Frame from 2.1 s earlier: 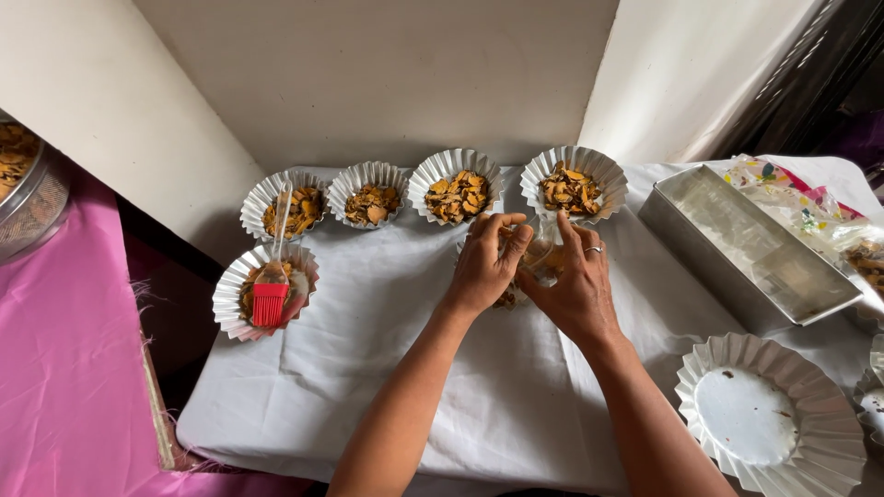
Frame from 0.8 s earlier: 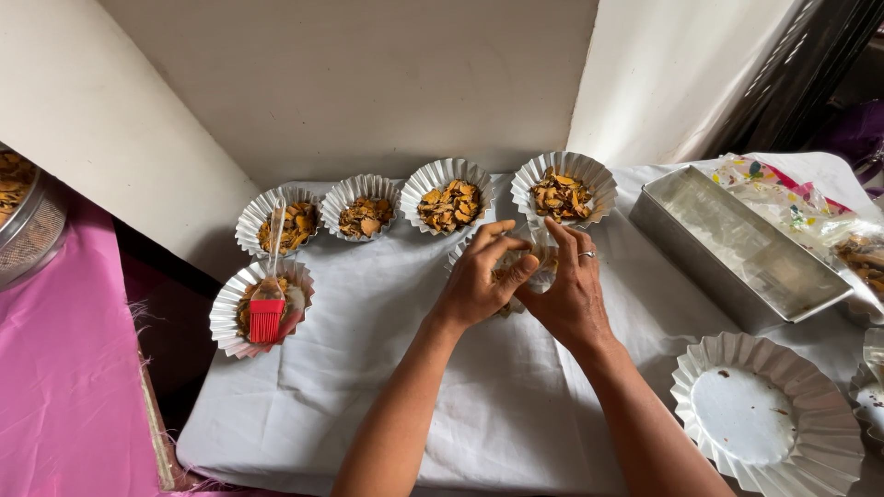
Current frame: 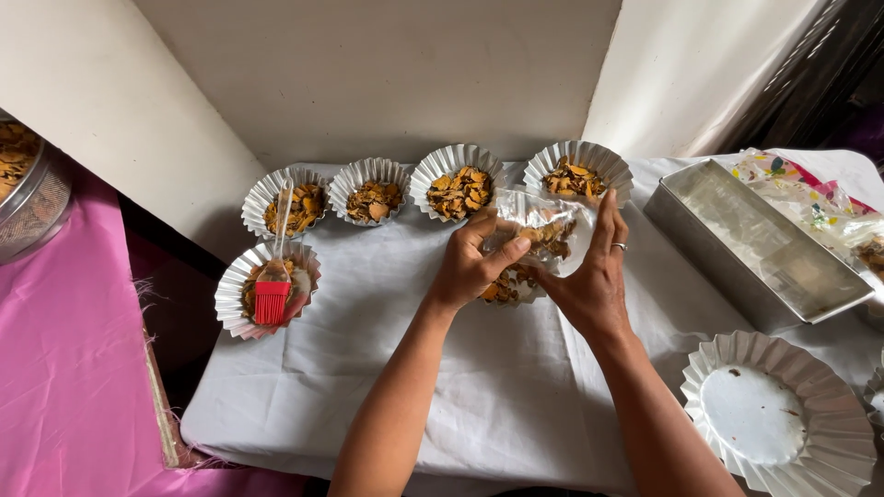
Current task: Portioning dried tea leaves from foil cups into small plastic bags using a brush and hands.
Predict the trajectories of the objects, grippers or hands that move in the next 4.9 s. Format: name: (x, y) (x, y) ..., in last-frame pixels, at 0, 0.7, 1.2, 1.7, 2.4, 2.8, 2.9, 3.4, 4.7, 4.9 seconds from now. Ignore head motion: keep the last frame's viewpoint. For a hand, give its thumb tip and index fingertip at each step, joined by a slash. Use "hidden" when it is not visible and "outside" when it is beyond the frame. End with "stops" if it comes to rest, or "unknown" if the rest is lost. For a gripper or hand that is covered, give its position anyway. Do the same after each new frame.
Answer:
small clear plastic bag: (536, 231) (534, 221) (534, 226) (541, 227) (550, 243) (586, 231) (579, 233) (571, 237) (548, 246) (552, 245)
portion of dried tea leaves: (507, 286) (507, 286) (507, 286) (507, 286) (507, 286) (507, 286) (507, 286) (525, 266) (515, 279) (515, 279)
left hand: (531, 241)/(528, 242) (525, 237)/(529, 233) (526, 245)/(521, 221) (537, 263)/(541, 238) (553, 259)/(563, 239) (509, 258)/(509, 240) (503, 271)/(506, 255) (510, 276)/(506, 262) (523, 236)/(528, 219) (529, 230)/(530, 226)
right hand: (529, 268)/(611, 189) (580, 237)/(590, 212) (583, 223)/(581, 238) (595, 222)/(591, 232) (534, 275)/(582, 196) (562, 257)/(613, 193) (558, 259)/(609, 194) (551, 264)/(593, 199) (532, 279)/(568, 204) (533, 276)/(573, 203)

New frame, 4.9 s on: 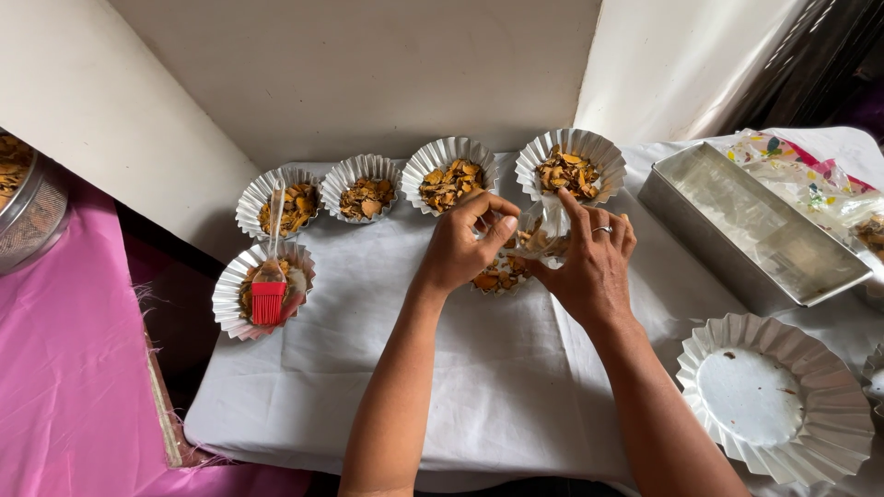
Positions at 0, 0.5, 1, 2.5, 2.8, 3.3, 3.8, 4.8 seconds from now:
small clear plastic bag: (544, 235) (564, 223) (557, 226) (545, 232) (552, 230) stops
portion of dried tea leaves: (500, 275) (500, 275) (522, 265) (504, 274) (504, 274) (504, 274) (504, 274) (509, 264)
left hand: (519, 222)/(520, 217) (517, 228)/(521, 215) (527, 268)/(522, 254) (532, 216)/(533, 205) (552, 242)/(549, 230) (551, 244)/(552, 230) (508, 220)/(512, 206) (508, 250)/(513, 245)
right hand: (527, 266)/(564, 192) (539, 250)/(593, 183) (536, 255)/(584, 185) (522, 264)/(567, 188) (530, 257)/(575, 193) (530, 261)/(565, 196) (529, 255)/(581, 185) (532, 258)/(577, 186)

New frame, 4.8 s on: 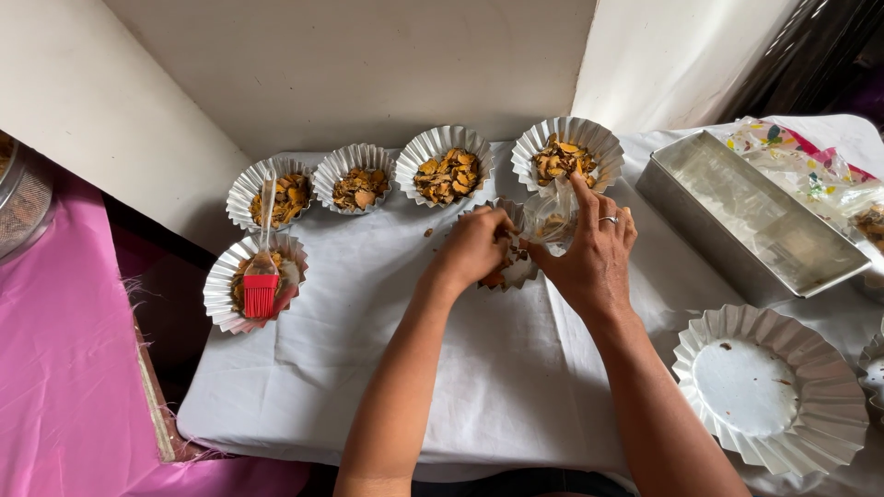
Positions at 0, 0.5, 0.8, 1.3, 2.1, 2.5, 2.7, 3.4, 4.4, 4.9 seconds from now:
small clear plastic bag: (550, 217) (537, 225) (541, 225) (544, 224) (553, 220) (548, 215) (545, 215) (543, 218) (532, 227) (558, 212)
portion of dried tea leaves: (506, 255) (515, 206) (518, 204) hidden hidden (503, 258) (503, 262) (509, 247) (525, 228) (555, 214)
left hand: (505, 241)/(510, 236) (519, 204)/(517, 193) (527, 202)/(523, 195) (534, 207)/(527, 202) (530, 212)/(533, 195) (485, 269)/(491, 254) (486, 272)/(494, 249) (505, 257)/(501, 251) (518, 196)/(519, 195) (521, 264)/(525, 243)
right hand: (530, 249)/(576, 175) (523, 259)/(559, 181) (520, 258)/(559, 181) (523, 256)/(564, 181) (531, 247)/(574, 178) (524, 245)/(574, 173) (524, 249)/(571, 175) (526, 250)/(567, 176) (511, 256)/(554, 184) (529, 240)/(587, 172)

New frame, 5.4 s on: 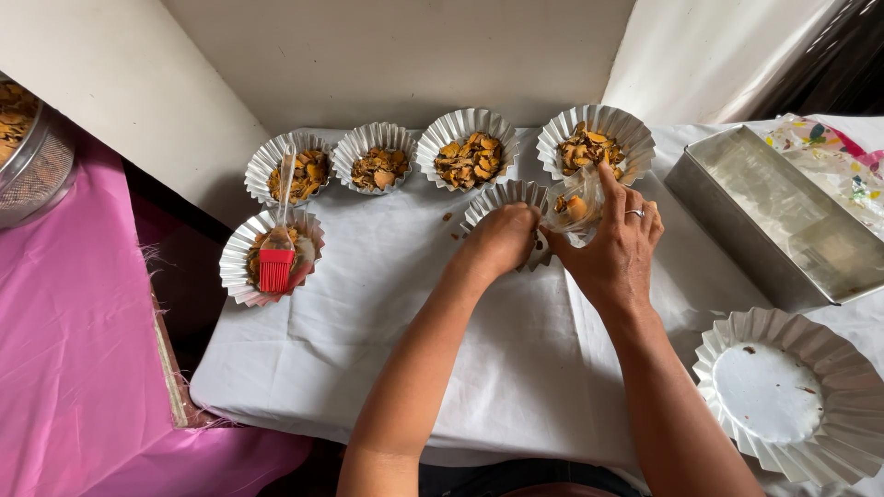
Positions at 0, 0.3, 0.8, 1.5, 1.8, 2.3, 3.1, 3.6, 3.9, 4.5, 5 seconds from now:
portion of dried tea leaves: (572, 207) (568, 211) (565, 210) (568, 208) (570, 208) (570, 209) (568, 207) (552, 210) (568, 203) (566, 206) (561, 208)
left hand: (525, 233)/(534, 238) (526, 186)/(530, 177) (530, 183)/(541, 171) (532, 242)/(517, 235) (533, 235)/(535, 237) (525, 235)/(532, 238) (514, 211)/(520, 215) (543, 186)/(553, 177) (502, 223)/(525, 211) (503, 239)/(507, 244) (537, 177)/(538, 181)
right hand: (551, 236)/(604, 168) (546, 241)/(599, 169) (546, 239)/(600, 167) (549, 237)/(602, 166) (549, 237)/(603, 167) (549, 239)/(602, 167) (549, 238)/(603, 166) (538, 246)/(583, 169) (547, 238)/(602, 165) (547, 238)/(600, 165) (544, 239)/(594, 166)

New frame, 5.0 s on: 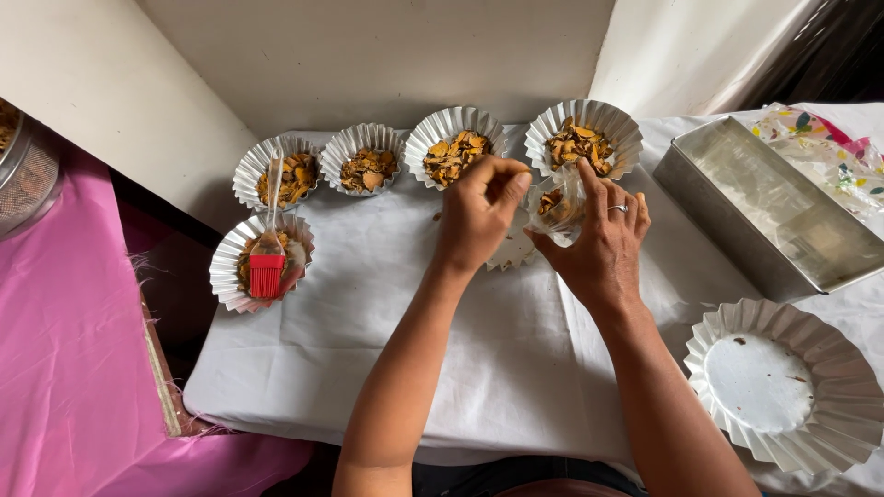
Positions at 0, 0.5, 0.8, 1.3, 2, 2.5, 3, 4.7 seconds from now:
small clear plastic bag: (557, 206) (556, 206) (567, 226) (583, 221) (593, 222) (571, 234) (567, 246) (711, 305)
portion of dried tea leaves: (551, 204) (549, 204) (562, 229) (581, 225) (595, 226) (570, 245) (566, 252) (711, 314)
left hand: (525, 174)/(526, 178) (530, 176)/(527, 175) (507, 173)/(504, 173) (606, 279)/(575, 218) (606, 264)/(595, 201) (556, 207)/(557, 171) (567, 213)/(565, 210) (479, 172)/(512, 174)
right hand: (535, 237)/(582, 162) (532, 238)/(582, 161) (511, 260)/(584, 171) (546, 249)/(613, 189) (552, 241)/(621, 194) (595, 207)/(582, 213) (592, 213)/(582, 214) (749, 275)/(732, 272)

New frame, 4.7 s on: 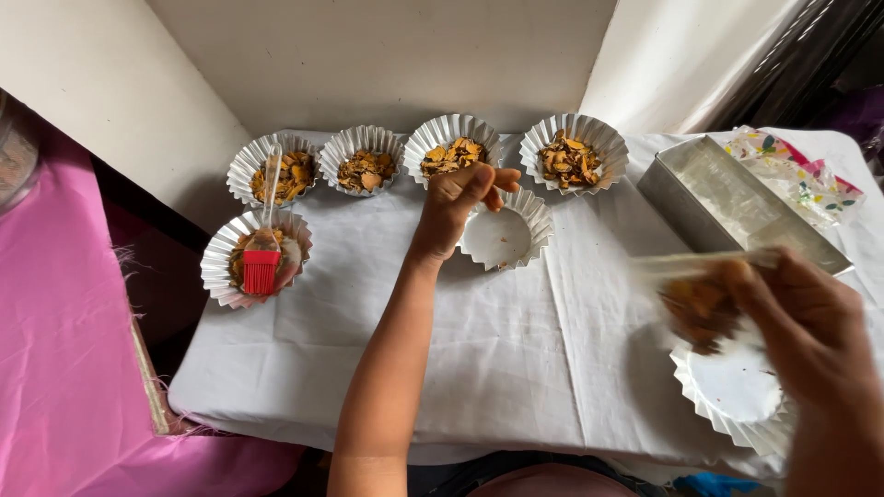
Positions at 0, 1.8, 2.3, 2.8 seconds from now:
left hand: (489, 173)/(517, 177) (439, 248)/(436, 221) (434, 228)/(435, 233) (448, 156)/(447, 142)

